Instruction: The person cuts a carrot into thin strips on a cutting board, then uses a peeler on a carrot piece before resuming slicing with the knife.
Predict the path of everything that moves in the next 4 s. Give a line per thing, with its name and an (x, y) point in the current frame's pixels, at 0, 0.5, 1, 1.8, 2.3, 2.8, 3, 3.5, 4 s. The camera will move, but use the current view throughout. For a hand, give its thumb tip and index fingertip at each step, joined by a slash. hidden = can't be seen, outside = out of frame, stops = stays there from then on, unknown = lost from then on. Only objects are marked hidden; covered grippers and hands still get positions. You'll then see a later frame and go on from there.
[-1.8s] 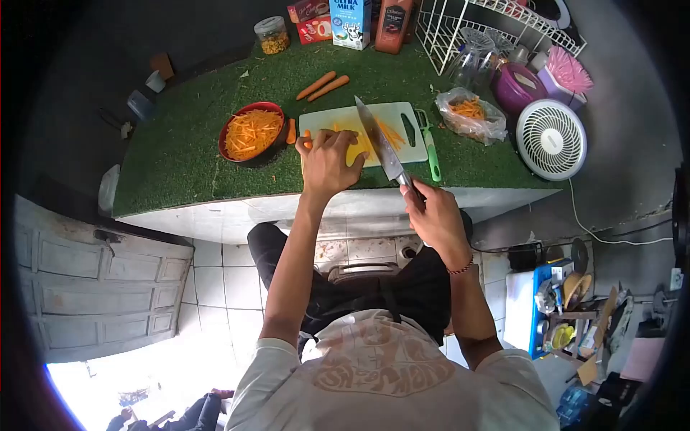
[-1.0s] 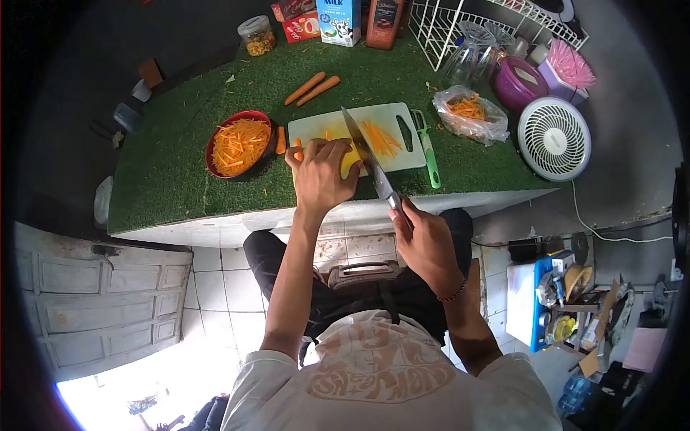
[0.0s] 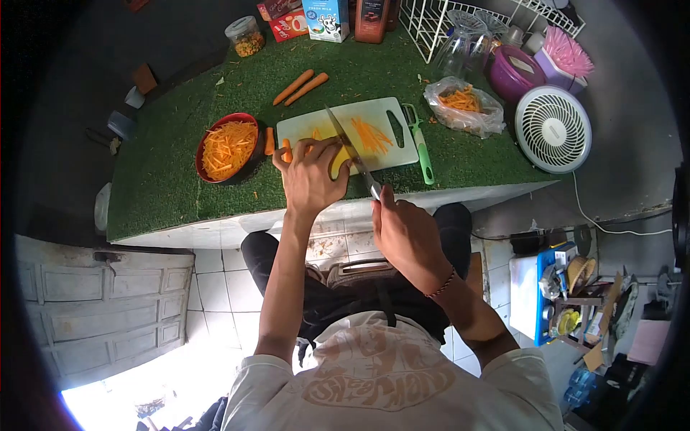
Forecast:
kitchen knife: (358, 162) (374, 160) (375, 163) (375, 157) (370, 159) (365, 160) (362, 154) (358, 134) (373, 145)
carrot slices: (319, 139) (318, 139) (314, 147) (312, 148) (312, 150) (311, 149) (310, 149) (308, 149) hidden
left hand: (343, 163)/(338, 146) (343, 163)/(337, 146) (353, 169)/(351, 151) (356, 170)/(351, 154) (356, 170)/(351, 155) (356, 169)/(351, 154) (356, 170)/(352, 154) (357, 171)/(351, 154) (349, 163)/(340, 135)
right hand: (375, 205)/(387, 196) (396, 201)/(404, 191) (397, 210)/(406, 196) (394, 199)/(403, 186) (390, 199)/(399, 185) (386, 201)/(395, 185) (383, 192)/(393, 180) (374, 165)/(384, 164) (393, 183)/(396, 181)

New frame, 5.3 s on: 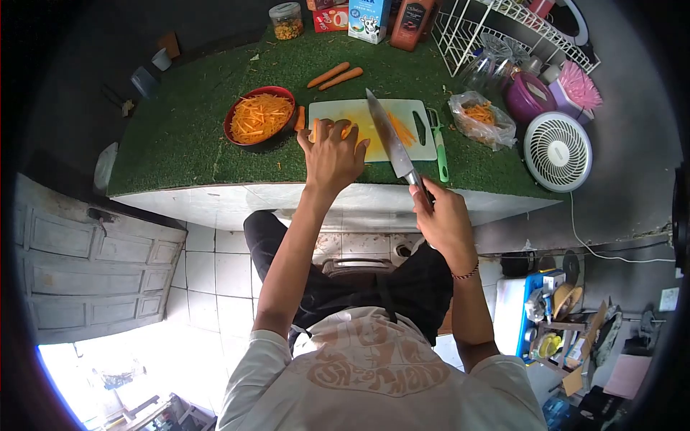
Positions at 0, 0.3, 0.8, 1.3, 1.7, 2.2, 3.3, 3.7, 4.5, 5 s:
kitchen knife: (396, 151) (392, 152) (387, 149) (391, 149) (388, 150) (386, 150) (385, 148) (385, 147) stops
left hand: (363, 142)/(353, 132) (369, 150)/(363, 137) (365, 154)/(364, 140) stops
right hand: (412, 190)/(415, 193) (409, 189)/(413, 194) (405, 185)/(408, 190) (408, 187)/(411, 184) (406, 186)/(411, 179) (404, 188)/(409, 176) (402, 190)/(409, 178) (400, 190)/(409, 180) (399, 190)/(408, 180) (390, 178)/(401, 173)

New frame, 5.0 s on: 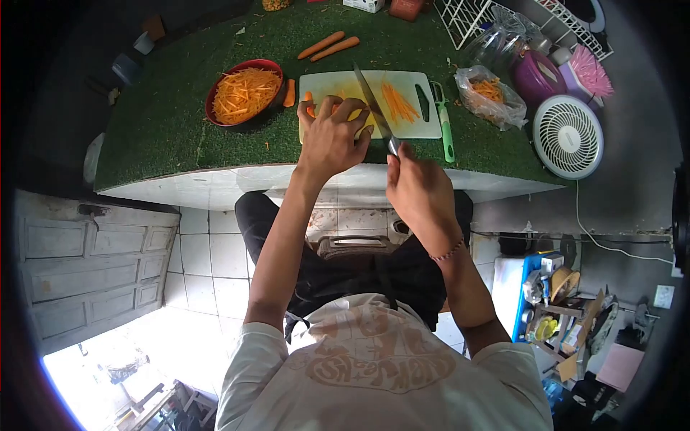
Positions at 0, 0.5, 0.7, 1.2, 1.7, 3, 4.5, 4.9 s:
kitchen knife: (381, 120) (386, 111) (391, 107) (400, 116) (386, 123) (383, 123) (377, 121) (374, 115)
left hand: (364, 130)/(366, 115) (365, 130)/(363, 112) (365, 129)/(363, 112) (350, 117)/(344, 103) (361, 130)/(353, 115) (364, 135)/(365, 120) (367, 132)/(362, 108) (367, 133)/(362, 111)
right hand: (391, 158)/(403, 153) (402, 143)/(412, 150) (403, 140)/(412, 146) (414, 149)/(420, 156) (402, 159)/(408, 164) (399, 163)/(405, 168) (391, 165)/(403, 154) (388, 154)/(398, 158)

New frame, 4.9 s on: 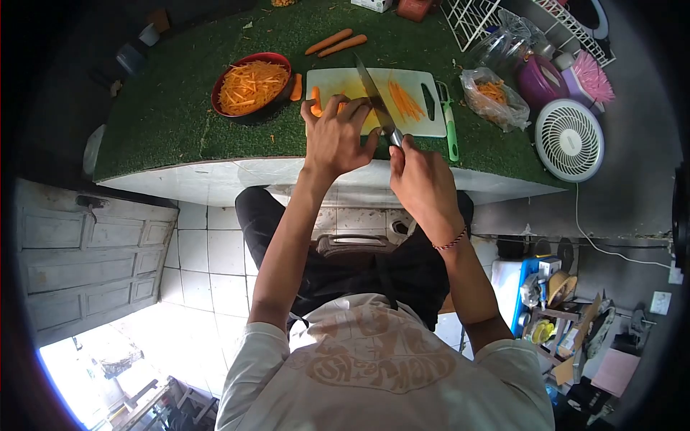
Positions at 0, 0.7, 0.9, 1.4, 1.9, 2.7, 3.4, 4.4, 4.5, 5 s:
kitchen knife: (382, 111) (411, 124) (399, 121) (405, 128) (406, 128) (408, 127) (391, 122) (387, 121) (386, 121) (383, 107)
carrot slices: (339, 108) (339, 107) (334, 107) (334, 109) (339, 108) (358, 109) (336, 111) stops
left hand: (373, 129)/(369, 107) (374, 128)/(368, 109) (370, 128)/(366, 110) (339, 121)/(335, 111) (326, 116)/(326, 111) (368, 108)/(364, 107) (366, 132)/(368, 120) (366, 130)/(364, 112) stops
right hand: (394, 150)/(404, 154) (428, 163)/(436, 174) (418, 164)/(425, 174) (420, 167)/(426, 176) (420, 169)/(425, 174) (422, 169)/(427, 175) (405, 163)/(412, 172) (405, 161)/(412, 152) (404, 161)/(412, 150) (397, 142)/(406, 146)

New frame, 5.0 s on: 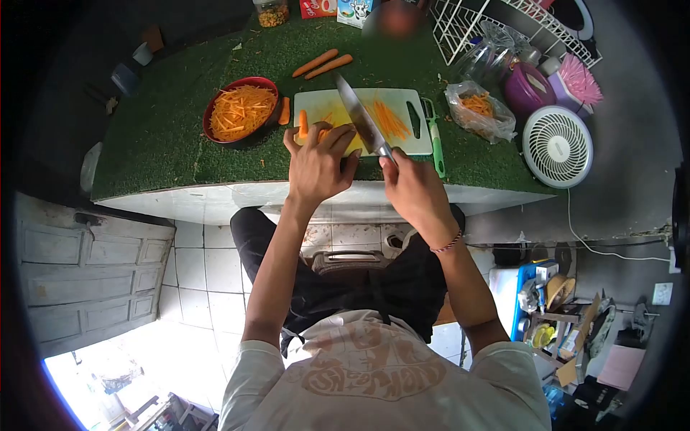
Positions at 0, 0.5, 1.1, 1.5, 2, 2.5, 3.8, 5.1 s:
kitchen knife: (368, 128) (377, 129) (383, 134) (372, 145) (376, 146) (380, 143) (366, 135) (364, 137)
carrot slices: (322, 134) (327, 133) (319, 133) (330, 134) (304, 131) (336, 125) (321, 137) (318, 139)
left hand: (354, 151)/(352, 134) (354, 152)/(358, 130) (354, 152)/(348, 125) (335, 142)/(324, 125) (321, 136)/(319, 130) (349, 126)/(346, 116) (345, 154)/(350, 140) (344, 155)/(350, 142)
right hand: (383, 162)/(392, 166) (394, 169)/(401, 175) (400, 177)/(406, 184) (391, 184)/(398, 188) (392, 189)/(399, 191) (399, 185)/(402, 191) (381, 172)/(387, 174) (379, 179)/(386, 177)

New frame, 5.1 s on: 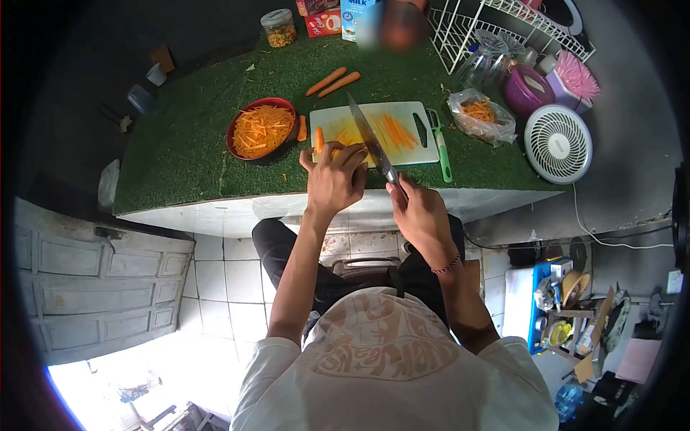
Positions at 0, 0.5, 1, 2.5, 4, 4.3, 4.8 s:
kitchen knife: (375, 150) (369, 148) (389, 144) (386, 151) (377, 153) (376, 152) (383, 135)
left hand: (359, 167)/(363, 155) (359, 169)/(361, 155) (359, 168)/(363, 155) (364, 153)/(359, 146) (363, 167)/(366, 159) stops
right hand: (391, 187)/(398, 184) (378, 186)/(390, 180) (403, 179)/(412, 184) (402, 188)/(409, 193) (386, 193)/(398, 181) (384, 190)/(395, 183) (397, 167)/(404, 171)

